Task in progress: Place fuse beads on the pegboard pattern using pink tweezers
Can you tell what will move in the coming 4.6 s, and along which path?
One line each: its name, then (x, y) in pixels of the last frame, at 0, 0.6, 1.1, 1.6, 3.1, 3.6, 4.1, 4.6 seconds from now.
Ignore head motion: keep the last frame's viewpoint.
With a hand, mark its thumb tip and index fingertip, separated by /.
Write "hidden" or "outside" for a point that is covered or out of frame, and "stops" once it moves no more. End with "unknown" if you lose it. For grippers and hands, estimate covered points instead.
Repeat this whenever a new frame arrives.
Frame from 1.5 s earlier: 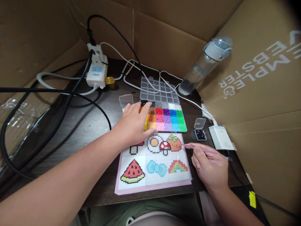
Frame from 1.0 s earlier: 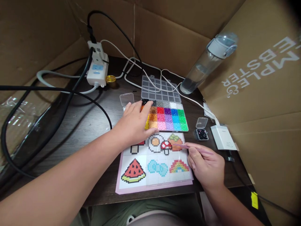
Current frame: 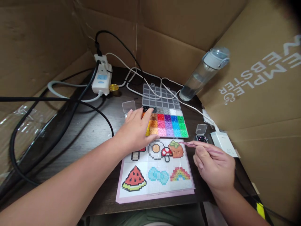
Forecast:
pink tweezers: (200, 146) (184, 115) (176, 118) (175, 118) (188, 119) (203, 157) (192, 165) (190, 163)
right hand: (197, 146)/(192, 141) (182, 113)/(178, 113) (173, 116)/(169, 117) (171, 116)/(168, 116) (181, 115)/(178, 115) (198, 155)/(194, 150) (186, 163)/(183, 157) (185, 161)/(182, 156)

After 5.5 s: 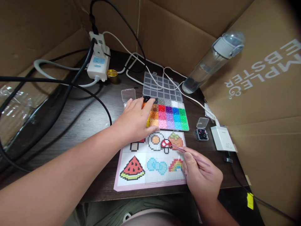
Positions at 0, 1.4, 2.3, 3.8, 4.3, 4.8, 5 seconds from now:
pink tweezers: (190, 156) (212, 135) (176, 111) stops
right hand: (186, 152)/(181, 148) (207, 132)/(205, 128) (170, 107)/(168, 109) stops

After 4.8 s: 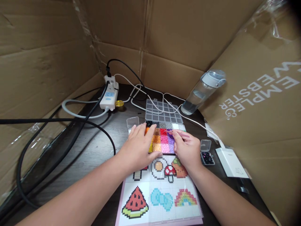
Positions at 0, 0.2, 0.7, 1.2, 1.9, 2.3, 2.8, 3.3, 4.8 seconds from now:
pink tweezers: (178, 134) (178, 135) (190, 137) (202, 184) (196, 183) (195, 180) (197, 180) (206, 167) (195, 158)
left hand: (160, 153)/(154, 126) (160, 153)/(154, 126) (161, 152)/(155, 125) (162, 152)/(156, 125) (162, 152)/(157, 125) (162, 152)/(157, 126) (163, 153)/(157, 127) (167, 149)/(166, 128) (178, 154)/(174, 164)
right hand: (173, 131)/(170, 132) (173, 130)/(169, 132) (185, 132)/(181, 132) (196, 180)/(190, 175) (192, 179)/(186, 175) (193, 176)/(188, 174) (196, 176)/(190, 175) (205, 164)/(199, 163) (201, 157)/(198, 155)

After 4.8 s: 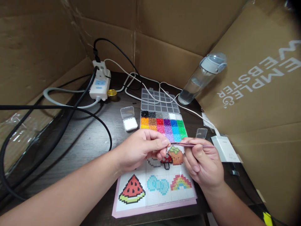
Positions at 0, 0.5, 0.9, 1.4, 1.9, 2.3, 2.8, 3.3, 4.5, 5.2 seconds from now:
pink tweezers: (190, 145) (190, 145) (190, 145) (190, 146) (200, 152) (195, 165) (191, 165) (191, 163) (182, 124) (177, 124)
left hand: (173, 142)/(169, 152) (173, 142)/(169, 152) (174, 143)/(167, 154) (174, 144)/(167, 155) (170, 137)/(166, 146) (158, 122)/(158, 127) (156, 121)/(157, 127) (156, 121)/(157, 127) (156, 137)/(149, 115) (154, 143)/(150, 119)
right hand: (196, 144)/(193, 143) (196, 145)/(192, 143) (196, 144)/(193, 143) (195, 144)/(191, 144) (201, 151)/(196, 149) (191, 164)/(185, 162) (187, 164)/(181, 163) (190, 163)/(185, 160) (181, 122)/(178, 120) (173, 122)/(171, 121)

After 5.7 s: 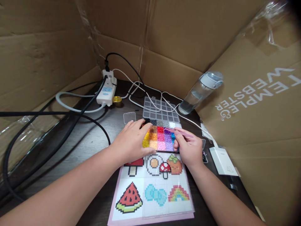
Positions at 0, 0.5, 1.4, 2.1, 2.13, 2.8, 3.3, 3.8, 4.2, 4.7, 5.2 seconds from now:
pink tweezers: (178, 133) (176, 133) (176, 133) (176, 134) (176, 134) (177, 134) (175, 133) (176, 134) (176, 134) (177, 134) (187, 138)
right hand: (174, 130)/(172, 129) (171, 131)/(169, 130) (169, 131)/(168, 131) (170, 131)/(167, 131) (169, 131)/(167, 131) (170, 131)/(168, 131) (170, 131)/(168, 131) (169, 131)/(167, 132) (170, 130)/(168, 131) (172, 130)/(169, 131) (180, 136)/(177, 134)

